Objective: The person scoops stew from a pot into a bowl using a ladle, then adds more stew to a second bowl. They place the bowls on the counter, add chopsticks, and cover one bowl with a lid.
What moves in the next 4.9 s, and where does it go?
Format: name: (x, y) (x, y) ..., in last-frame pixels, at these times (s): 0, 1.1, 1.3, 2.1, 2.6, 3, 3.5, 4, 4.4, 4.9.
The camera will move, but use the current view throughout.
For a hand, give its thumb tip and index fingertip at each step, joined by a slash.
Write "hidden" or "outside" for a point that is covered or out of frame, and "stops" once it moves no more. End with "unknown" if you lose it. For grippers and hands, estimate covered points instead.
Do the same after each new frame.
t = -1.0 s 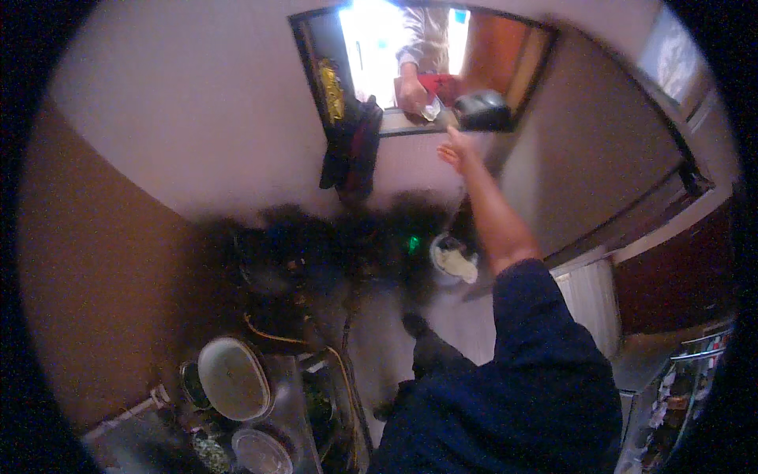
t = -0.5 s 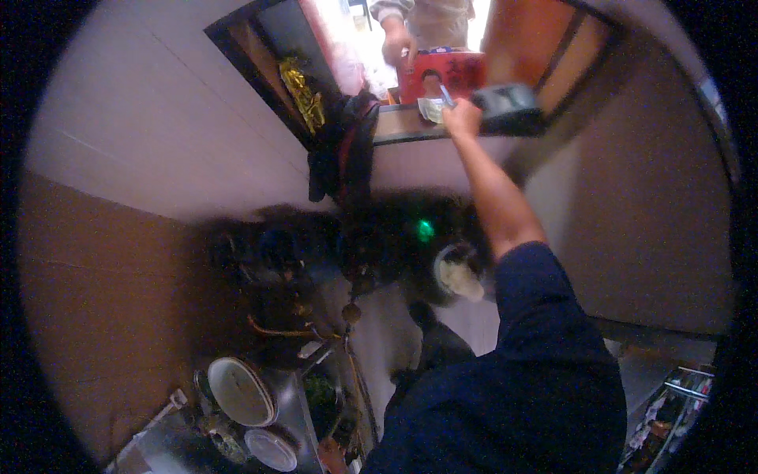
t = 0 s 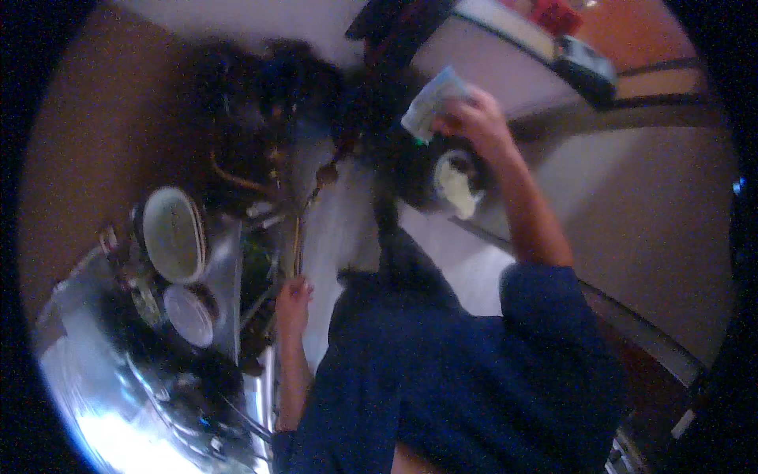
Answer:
folded banknotes: (434, 104) (352, 323) (352, 332) hidden hidden hidden hidden hidden hidden hidden
clear plastic lidded bowl of stew: (189, 315) (189, 315) (189, 315) (189, 315) (189, 315) (189, 315) (189, 315) (189, 315) (199, 304) (200, 355)
left hand: (305, 286)/(303, 283) (353, 322)/(349, 306) (341, 326)/(346, 313) (292, 333)/(295, 332) (243, 341)/(249, 338) (247, 351)/(254, 349) (255, 350)/(261, 347) (225, 341)/(231, 339) (188, 315)/(189, 312) (191, 365)/(192, 357)
right hand: (450, 103)/(442, 97) (372, 313)/(361, 299) (357, 301)/(351, 289) (433, 281)/(430, 276) (403, 328)/(402, 325) (346, 335)/(345, 334) (403, 328)/(405, 329) (387, 358)/(391, 360) (235, 295)/(240, 289) (219, 320)/(224, 318)

